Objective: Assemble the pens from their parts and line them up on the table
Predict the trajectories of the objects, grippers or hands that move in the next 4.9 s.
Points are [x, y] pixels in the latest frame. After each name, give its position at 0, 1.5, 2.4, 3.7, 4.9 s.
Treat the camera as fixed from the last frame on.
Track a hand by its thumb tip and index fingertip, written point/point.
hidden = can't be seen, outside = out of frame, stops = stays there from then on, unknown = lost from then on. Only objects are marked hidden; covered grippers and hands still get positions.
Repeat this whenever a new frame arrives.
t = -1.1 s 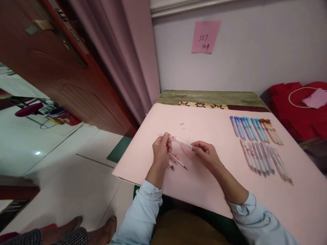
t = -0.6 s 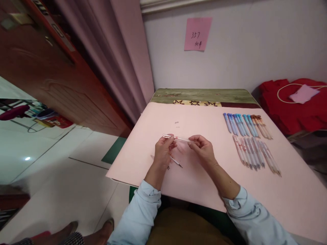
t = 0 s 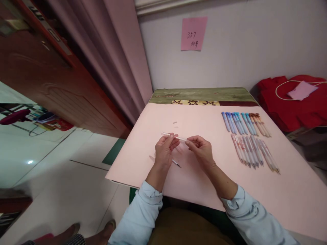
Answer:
white pen with reddish clip: [176, 137] [175, 140] [175, 140] [219, 141] [233, 148]
white ink refill: [175, 163] [175, 163] [175, 163] [175, 163] [169, 158]
left hand: [173, 135]/[172, 135] [173, 135]/[173, 136] [175, 137]/[175, 138] [175, 140]/[173, 139] [145, 148]/[145, 148]
right hand: [186, 142]/[188, 141] [189, 140]/[187, 151] [184, 144]/[185, 152] [224, 149]/[224, 150] [179, 164]/[179, 165]

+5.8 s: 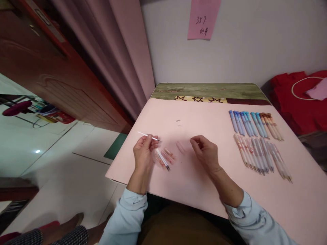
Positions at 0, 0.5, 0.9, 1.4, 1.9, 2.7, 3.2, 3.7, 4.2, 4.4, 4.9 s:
white ink refill: [149, 137] [149, 140] [161, 136] [164, 131] [172, 134] [165, 132] [167, 131] [166, 132] [168, 133] [174, 136] [188, 137]
translucent lower pen barrel: [181, 148] [180, 147] [181, 146] [180, 145] [180, 148] [181, 147] [181, 147] [182, 146] [182, 146] [182, 149] [189, 143]
left hand: [155, 135]/[153, 138] [153, 138]/[153, 141] [164, 134]/[163, 137] [167, 128]/[165, 131] [175, 132]/[173, 134] [169, 129]/[166, 132] [171, 129]/[168, 132] [170, 129]/[168, 132] [172, 130]/[170, 133] [178, 133]/[176, 135] [157, 139]/[156, 139]
right hand: [192, 142]/[191, 143] [183, 151]/[184, 150] [184, 148]/[184, 147] [184, 149]/[182, 147] [184, 151]/[180, 148] [185, 149]/[184, 148] [185, 148]/[184, 147] [186, 148]/[184, 147] [185, 149]/[184, 148] [183, 151]/[181, 148] [189, 146]/[188, 143]

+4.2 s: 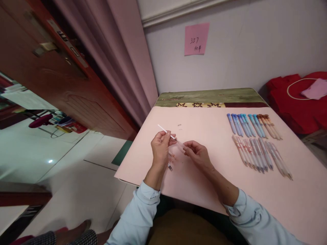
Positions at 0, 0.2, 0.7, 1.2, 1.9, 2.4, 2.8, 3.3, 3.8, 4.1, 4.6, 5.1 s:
white ink refill: [167, 133] [172, 135] [184, 136] [185, 136] [183, 136] [180, 140] [180, 141] hidden hidden hidden hidden hidden
translucent lower pen barrel: [181, 146] [181, 148] [187, 143] [187, 143] [187, 141] [185, 143] [184, 142] [185, 142] [187, 142] [184, 143] [183, 144] [184, 146]
upper pen barrel with orange clip: [163, 162] [163, 162] [163, 162] [164, 161] [169, 136] [166, 134] [166, 135] [171, 135] [173, 135] [171, 136] stops
left hand: [171, 131]/[170, 134] [176, 133]/[175, 136] [159, 140]/[159, 140] [170, 152]/[175, 154] [167, 135]/[167, 134] [162, 132]/[164, 134] [165, 133]/[166, 133] [173, 134]/[171, 136] [175, 134]/[173, 137] stops
right hand: [184, 148]/[183, 147] [182, 150]/[181, 148] [187, 145]/[187, 143] [187, 144]/[188, 142] [189, 143]/[188, 143] [187, 146]/[186, 146] [188, 145]/[187, 143] [186, 144]/[189, 143] [190, 140]/[188, 146] [188, 142]/[186, 150] [184, 146]/[184, 147] [183, 147]/[186, 148]

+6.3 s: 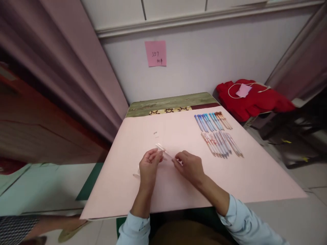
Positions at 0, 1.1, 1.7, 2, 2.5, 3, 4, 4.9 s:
translucent lower pen barrel: [171, 158] [208, 153] stops
upper pen barrel with orange clip: [161, 148] [201, 142] stops
white ink refill: [145, 179] [145, 179] [145, 174] [144, 172] [127, 169] [136, 153] [145, 151] [159, 147]
translucent lower pen barrel: hidden [161, 159] [161, 159] [161, 159] [161, 158] [163, 156] [161, 157] [165, 152]
left hand: [161, 153]/[157, 151] [129, 167]/[128, 166] [132, 172]/[133, 172] [130, 171]/[130, 170] [132, 165]/[133, 164] [136, 150]/[138, 150] [146, 148]/[148, 149] [150, 171]/[155, 168]
right hand: [176, 158]/[178, 159] [161, 182]/[162, 183] [157, 176]/[159, 178] [158, 175]/[159, 176] [159, 165]/[160, 166] [163, 158]/[164, 158] [162, 159]/[161, 159] [166, 152]/[166, 153]

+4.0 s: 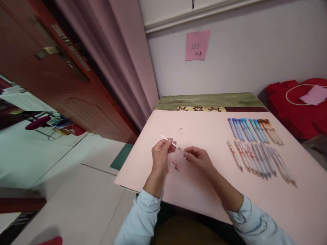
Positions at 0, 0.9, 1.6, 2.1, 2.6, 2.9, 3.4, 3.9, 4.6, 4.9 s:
white ink refill: [171, 142] [185, 142] [185, 145] [184, 146] [180, 149] hidden hidden hidden hidden hidden
translucent lower pen barrel: [183, 152] [189, 148] [190, 149] [189, 149] [186, 151] [185, 152] [186, 150] [184, 152] stops
upper pen barrel with pink clip: [173, 163] [173, 162] [174, 145] [172, 145] [168, 145] [172, 146] stops
left hand: [172, 139]/[173, 141] [170, 161]/[175, 160] [170, 146]/[170, 146] [168, 144]/[169, 144] [167, 143]/[165, 143] [173, 142]/[173, 143] [174, 144]/[174, 145] stops
right hand: [185, 154]/[184, 154] [191, 149]/[189, 149] [191, 149]/[190, 150] [191, 150]/[190, 152] [189, 152]/[188, 153] [185, 154]/[188, 152] [186, 152]/[186, 153] [186, 152]/[187, 157] [186, 152]/[187, 159] [183, 156]/[186, 156]

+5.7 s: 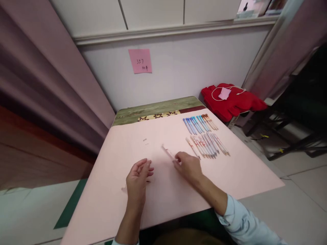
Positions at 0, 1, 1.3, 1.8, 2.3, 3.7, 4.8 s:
translucent lower pen barrel: [173, 159] [197, 159] stops
upper pen barrel with pink clip: [166, 150] [190, 147] stops
white ink refill: [148, 181] [138, 186] [134, 187] [139, 185] [139, 185] [162, 140] [156, 150]
translucent lower pen barrel: hidden [128, 198] [128, 198] [128, 198] [128, 198] [159, 159] [156, 165]
left hand: [150, 163]/[146, 160] [110, 192]/[111, 191] [114, 193]/[114, 193] [117, 193]/[117, 192] [125, 201]/[133, 193] [161, 162]/[162, 160] [159, 168]/[160, 166]
right hand: [176, 162]/[177, 161] [151, 187]/[150, 188] [141, 190]/[142, 191] [145, 188]/[146, 187] [157, 171]/[157, 170] [161, 147]/[161, 149] [157, 157]/[157, 158]

